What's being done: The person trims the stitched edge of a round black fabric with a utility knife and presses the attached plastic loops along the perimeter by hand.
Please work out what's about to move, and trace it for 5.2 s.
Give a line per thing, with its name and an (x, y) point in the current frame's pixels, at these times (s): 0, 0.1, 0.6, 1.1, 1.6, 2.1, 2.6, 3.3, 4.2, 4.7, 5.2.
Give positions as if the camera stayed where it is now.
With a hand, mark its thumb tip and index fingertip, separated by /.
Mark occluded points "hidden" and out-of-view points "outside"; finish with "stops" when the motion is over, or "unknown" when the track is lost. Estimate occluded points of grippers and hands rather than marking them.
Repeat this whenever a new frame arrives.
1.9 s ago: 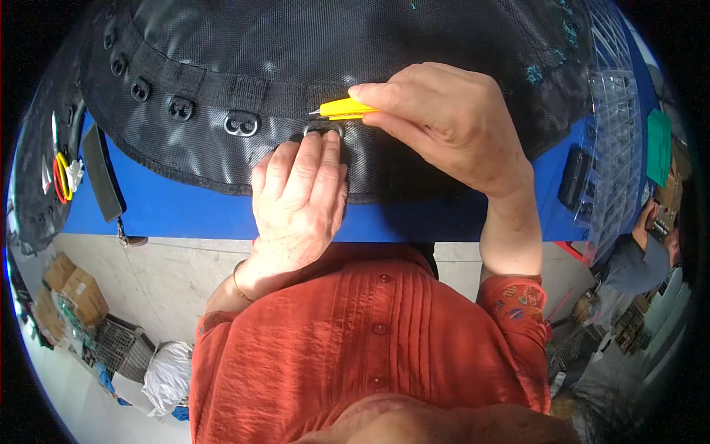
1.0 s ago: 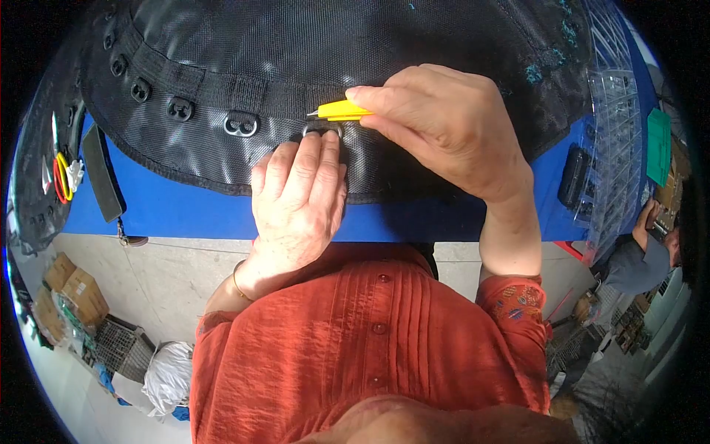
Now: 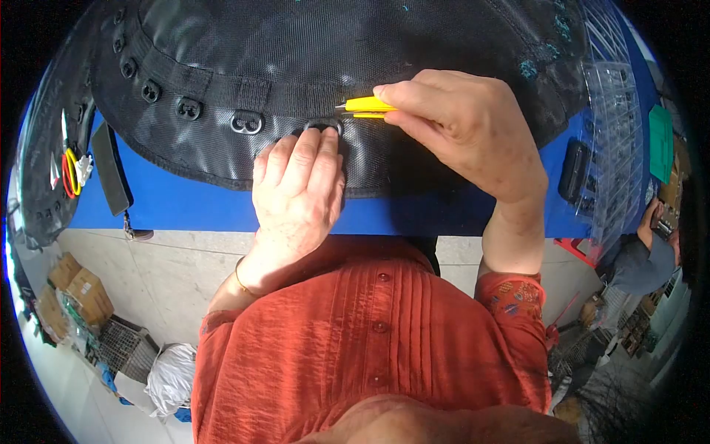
yellow utility knife: (373, 107) (374, 107) (384, 103) (351, 107) (365, 109) (390, 110) (363, 107) (361, 114) (399, 115) (360, 113) (351, 114)
right hand: (401, 115)/(390, 94) (400, 114)/(397, 97) (399, 115)/(403, 98) (374, 115)/(366, 93) (388, 118)/(397, 108) (402, 117)/(413, 105) (385, 116)/(377, 94) (384, 124)/(389, 108) (407, 121)/(411, 106) (380, 122)/(383, 107) (374, 123)/(376, 108)

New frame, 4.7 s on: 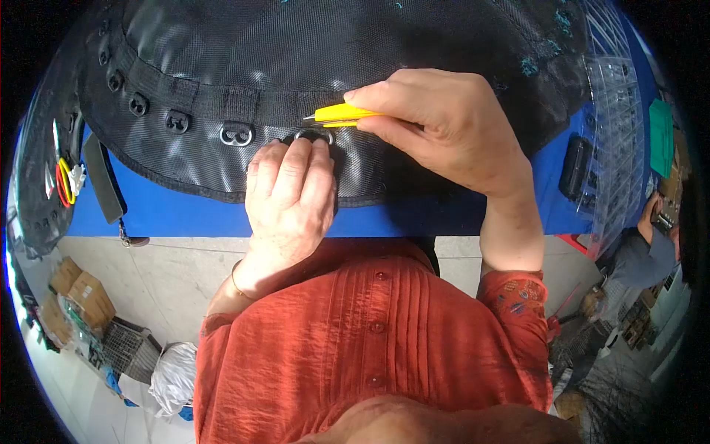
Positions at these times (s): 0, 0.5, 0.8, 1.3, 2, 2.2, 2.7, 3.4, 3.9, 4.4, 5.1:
yellow utility knife: (349, 113) (340, 114) (347, 115) (369, 115) (407, 25) (415, 34) (431, 39) stops
black plastic loop buckle: (314, 135) (314, 135) (314, 135) (309, 141) (316, 163) (319, 172) (327, 195) (520, 112) (551, 50) (535, 79) (537, 127)
left hand: (325, 164)/(323, 141) (325, 164)/(322, 141) (326, 165)/(323, 140) (326, 167)/(317, 149) (339, 175)/(328, 170) (339, 175)/(330, 174) (296, 155)/(315, 159) (462, 192)/(460, 180) (521, 143)/(510, 141) (513, 76)/(496, 81) (520, 92)/(508, 106)
right hand: (370, 123)/(373, 107) (364, 124)/(366, 108) (372, 125)/(381, 113) (385, 123)/(393, 109) (432, 42)/(419, 13) (410, 44)/(410, 22) (359, 188)/(348, 153) (505, 113)/(517, 111) (540, 54)/(546, 32) (523, 79)/(526, 53) (513, 140)/(521, 92)

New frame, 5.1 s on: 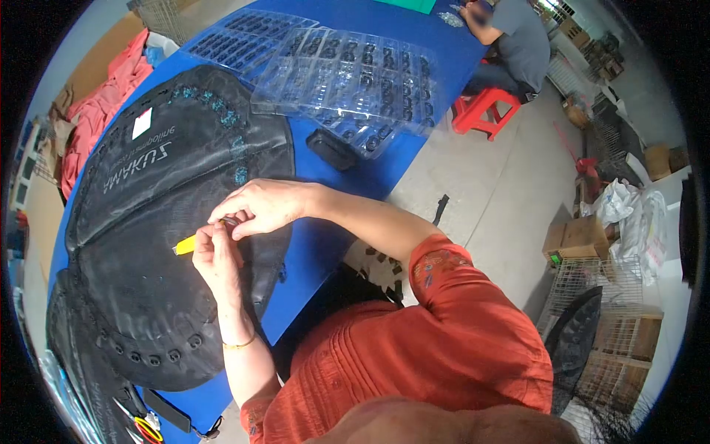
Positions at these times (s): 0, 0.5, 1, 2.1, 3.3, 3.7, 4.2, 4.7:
yellow utility knife: (189, 243) (189, 243) (189, 243) (189, 243) (198, 243) (209, 178) (225, 161) (225, 160)
black plastic loop buckle: (230, 222) (314, 132) (383, 77) (380, 78) hidden hidden hidden hidden
black webbing strip: (226, 270) (226, 270) (226, 270) (226, 270) (226, 270) (234, 249) (171, 286) hidden
left hand: (215, 223)/(224, 229) (238, 221)/(243, 222) (249, 221)/(252, 223) (251, 223)/(251, 223) (225, 319)/(212, 312) (218, 296)/(207, 294) (185, 300)/(178, 297) (228, 297)/(201, 276)
right hand: (237, 237)/(214, 223) (263, 218)/(246, 194) (372, 85)/(379, 69) (376, 80)/(375, 77) (214, 252)/(201, 226) (223, 188)/(219, 177) (236, 164)/(231, 162) (239, 160)/(232, 160)

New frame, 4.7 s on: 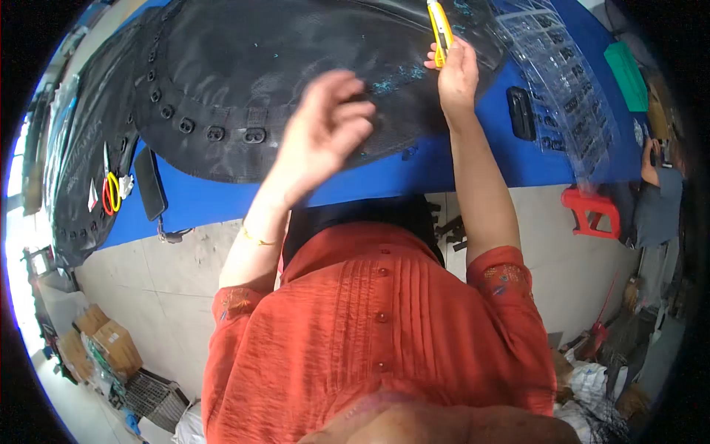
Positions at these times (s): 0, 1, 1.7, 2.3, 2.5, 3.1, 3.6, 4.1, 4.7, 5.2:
yellow utility knife: (440, 29) (433, 11) (400, 28) (295, 75) (293, 72) (287, 78) (285, 83) (287, 85) (302, 82) (293, 84)
left hand: (358, 123)/(349, 81) (276, 132)/(256, 108) (278, 142)/(270, 124) (281, 147)/(272, 126) stops
right hand: (457, 42)/(445, 36) (452, 20)/(441, 19) (407, 32)/(412, 31) (294, 81)/(301, 69) (288, 76)/(291, 65) (282, 97)/(277, 84) (279, 103)/(275, 90) (285, 108)/(278, 95) (301, 105)/(293, 91) (288, 103)/(282, 88)

